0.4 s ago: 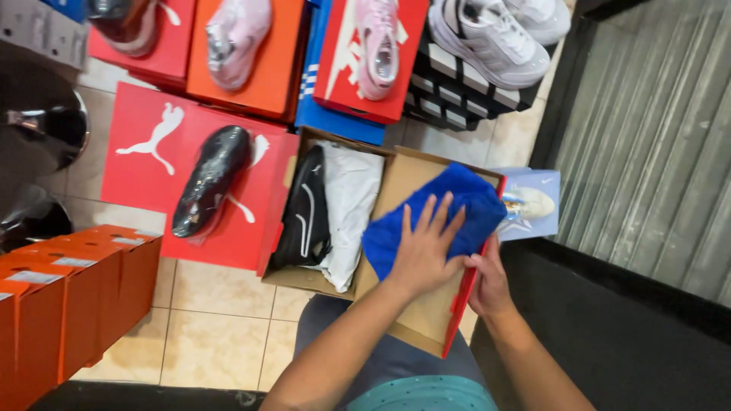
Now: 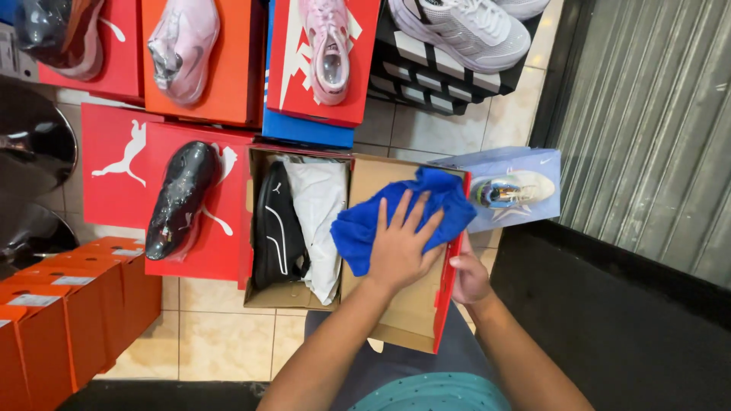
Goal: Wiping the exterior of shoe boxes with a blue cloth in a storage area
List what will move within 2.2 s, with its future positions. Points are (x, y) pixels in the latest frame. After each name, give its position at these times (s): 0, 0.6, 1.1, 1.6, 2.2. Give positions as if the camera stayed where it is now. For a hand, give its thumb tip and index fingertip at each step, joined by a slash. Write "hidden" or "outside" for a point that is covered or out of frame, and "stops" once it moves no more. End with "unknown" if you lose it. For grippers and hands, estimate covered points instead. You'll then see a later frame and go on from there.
blue cloth: (402, 220) (395, 223) (386, 277) (383, 271) (378, 280)
left hand: (442, 244)/(442, 208) (424, 258)/(437, 222) (399, 312)/(424, 295) (389, 291)/(415, 279) (386, 312)/(412, 293)
right hand: (449, 262)/(453, 208) (451, 267)/(444, 216) (460, 251)/(453, 202) stops

